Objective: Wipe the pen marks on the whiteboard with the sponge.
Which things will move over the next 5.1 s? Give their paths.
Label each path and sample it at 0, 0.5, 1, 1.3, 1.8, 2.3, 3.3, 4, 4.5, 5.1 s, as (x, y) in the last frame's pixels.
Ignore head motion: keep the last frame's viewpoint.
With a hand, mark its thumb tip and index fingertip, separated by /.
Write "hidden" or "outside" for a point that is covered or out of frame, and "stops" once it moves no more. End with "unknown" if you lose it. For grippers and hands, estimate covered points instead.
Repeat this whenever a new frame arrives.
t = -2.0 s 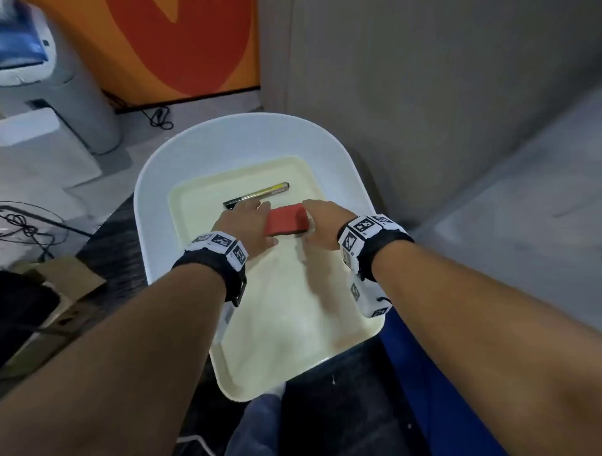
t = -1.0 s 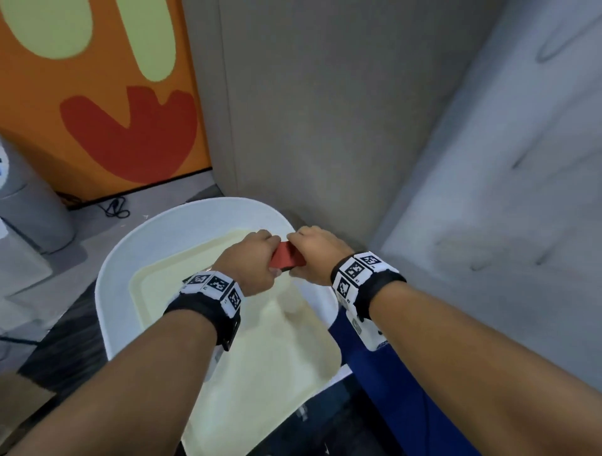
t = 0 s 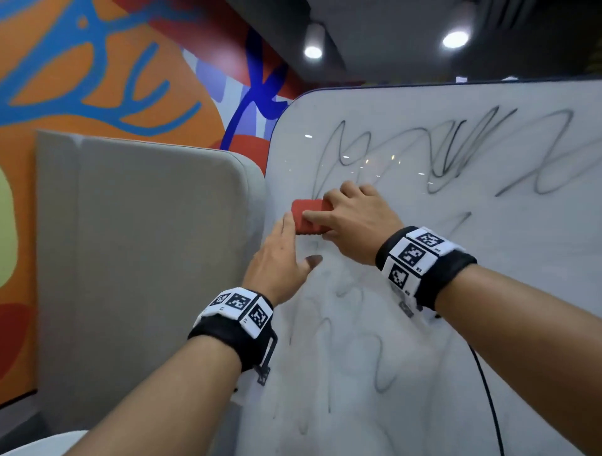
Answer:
red sponge eraser: (315, 216) (323, 166) (328, 145) (336, 153) (359, 140) (376, 122) (342, 174) (322, 222) (314, 207) (293, 241)
left hand: (321, 252)/(294, 211) (333, 232)/(287, 193) (332, 234)/(287, 195) (333, 234)/(291, 192) (340, 232)/(300, 186) (337, 236)/(300, 189) (327, 251)/(289, 211) (327, 269)/(279, 235) (324, 279)/(276, 248) (321, 303)/(283, 266)
right hand: (325, 231)/(308, 214) (334, 191)/(324, 164) (341, 173)/(330, 146) (353, 171)/(336, 148) (379, 162)/(361, 134) (393, 151)/(381, 120) (362, 205)/(350, 177) (347, 242)/(329, 220) (337, 230)/(322, 208) (315, 260)/(303, 242)

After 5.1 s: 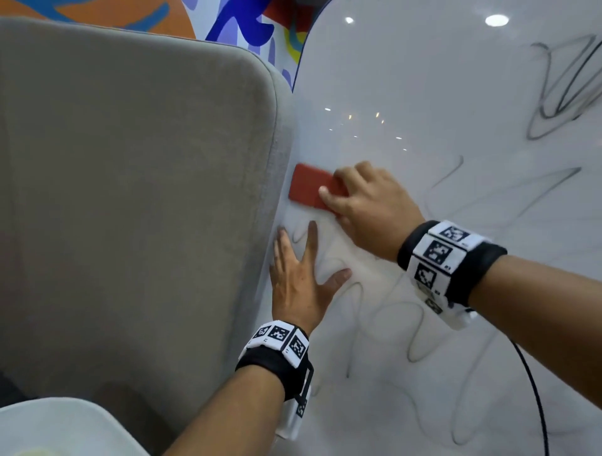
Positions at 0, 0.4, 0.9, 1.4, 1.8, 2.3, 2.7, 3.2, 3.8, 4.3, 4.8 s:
red sponge eraser: (320, 189) (315, 193) (306, 235) (309, 249) (306, 258) (315, 235) (326, 265) (321, 257) (314, 264) (298, 303) (300, 287)
left hand: (352, 267)/(308, 219) (348, 272)/(277, 240) (345, 279)/(274, 248) (339, 288)/(273, 257) (340, 295)/(273, 265) (337, 303)/(271, 270) (337, 306)/(271, 270) (335, 312)/(271, 274) (331, 325)/(270, 285) (327, 342)/(261, 302) (288, 298)/(274, 284)
right hand: (347, 215)/(332, 192) (341, 218)/(328, 197) (328, 247)/(318, 236) (330, 255)/(320, 248) (327, 266)/(317, 260) (336, 244)/(327, 236) (348, 273)/(337, 264) (344, 271)/(332, 257) (337, 287)/(327, 268) (323, 320)/(312, 305) (328, 320)/(311, 295)

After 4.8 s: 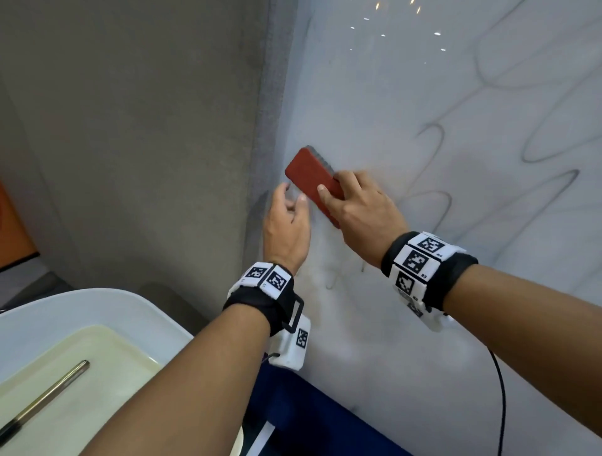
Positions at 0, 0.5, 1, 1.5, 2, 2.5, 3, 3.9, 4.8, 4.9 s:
red sponge eraser: (316, 183) (306, 197) (289, 216) (292, 253) (306, 269) (299, 285) (323, 270) (338, 240) (375, 205) (374, 192)
left hand: (303, 194)/(288, 183) (317, 210)/(285, 178) (303, 227)/(271, 209) (310, 261)/(280, 249) (316, 280)/(291, 259) (315, 290)/(287, 279) (337, 277)/(306, 262) (357, 253)/(324, 232) (346, 267)/(328, 193) (344, 260)/(326, 188)
right hand: (345, 217)/(327, 191) (399, 197)/(383, 164) (374, 221)/(361, 172) (366, 232)/(345, 196) (356, 260)/(332, 233) (354, 263)/(332, 239) (366, 242)/(344, 215) (419, 217)/(392, 188) (416, 209)/(396, 199) (416, 203)/(400, 189)

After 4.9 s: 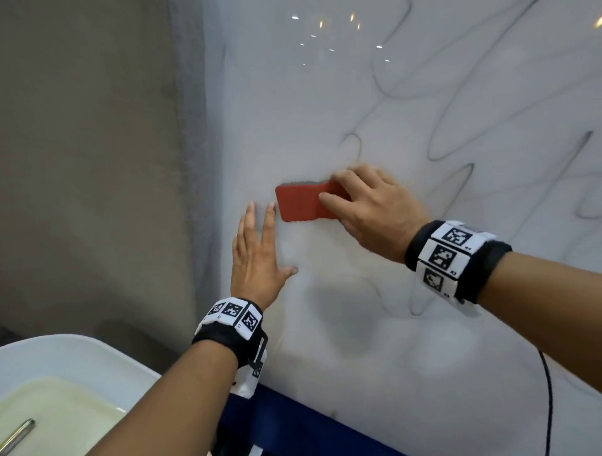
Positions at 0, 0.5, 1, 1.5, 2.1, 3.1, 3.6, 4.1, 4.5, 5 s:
red sponge eraser: (311, 201) (313, 177) (319, 170) (334, 136) outside outside outside outside outside outside
left hand: (298, 269)/(267, 202) (304, 233)/(273, 154) (302, 206)/(272, 127) (314, 180)/(290, 92) (333, 149)/(304, 28) (359, 98)/outside (367, 91)/outside (378, 78)/outside (380, 77)/outside outside
right hand: (350, 207)/(334, 196) (348, 194)/(342, 182) (351, 197)/(322, 175) (365, 152)/(340, 137) (412, 44)/(392, 2) (424, 40)/(408, 1) outside outside outside (459, 16)/outside

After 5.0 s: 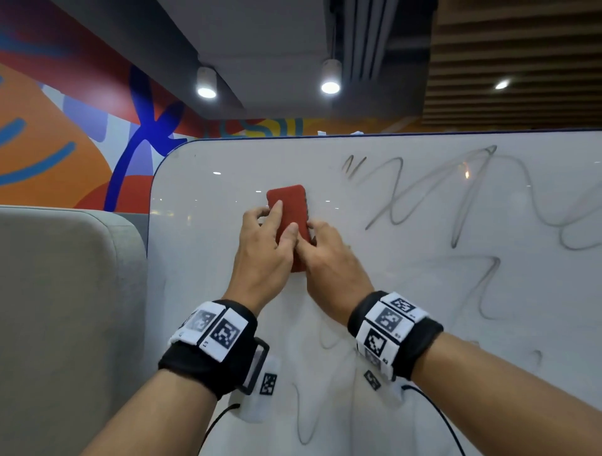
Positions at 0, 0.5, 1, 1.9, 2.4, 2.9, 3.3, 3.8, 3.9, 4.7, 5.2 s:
red sponge eraser: (291, 226) (288, 194) (315, 162) (354, 177) (377, 160) (359, 202) (353, 232) (337, 233) (327, 221) (339, 276) (318, 276)
left hand: (292, 223)/(276, 196) (302, 214)/(279, 175) (319, 191)/(313, 149) (340, 210)/(351, 169) (368, 192)/(372, 149) (339, 232)/(353, 193) (329, 254)/(350, 221) (317, 261)/(331, 225) (314, 252)/(320, 213) (320, 296)/(332, 262) (295, 322)/(264, 256)
right hand: (309, 260)/(294, 233) (369, 235)/(373, 190) (377, 239)/(378, 196) (396, 239)/(410, 184) (403, 245)/(424, 192) (402, 248)/(423, 192) (403, 250)/(422, 196) (394, 266)/(399, 216) (386, 272)/(394, 217) (368, 310)/(364, 249) (345, 311)/(332, 275)

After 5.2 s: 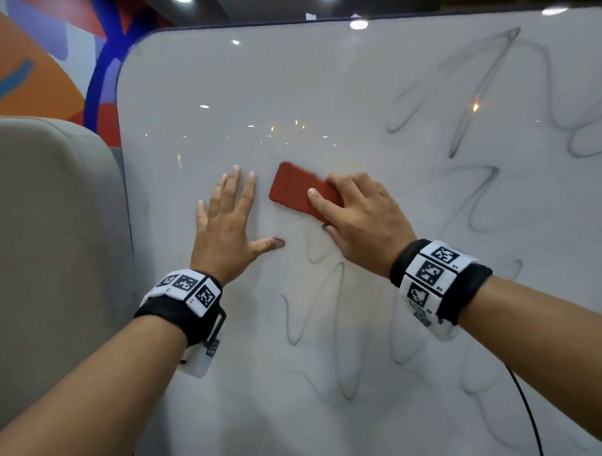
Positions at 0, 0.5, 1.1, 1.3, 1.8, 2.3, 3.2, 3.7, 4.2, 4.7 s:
red sponge eraser: (306, 193) (311, 194) (301, 247) (314, 207) (310, 216) (302, 257) (293, 281) (289, 297) (282, 333) (274, 310)
left hand: (282, 240)/(248, 173) (280, 241)/(248, 182) (267, 252)/(244, 196) (265, 255)/(244, 198) (259, 257)/(241, 207) (253, 260)/(240, 219) (251, 269)/(238, 231) (250, 272)/(238, 235) (274, 356)/(276, 300) (271, 339)/(258, 290)
right hand: (333, 228)/(320, 191) (333, 230)/(321, 196) (333, 265)/(307, 245) (340, 230)/(320, 209) (336, 236)/(317, 215) (325, 272)/(309, 259) (317, 298)/(300, 283) (314, 309)/(294, 299) (314, 338)/(292, 327) (340, 348)/(322, 301)

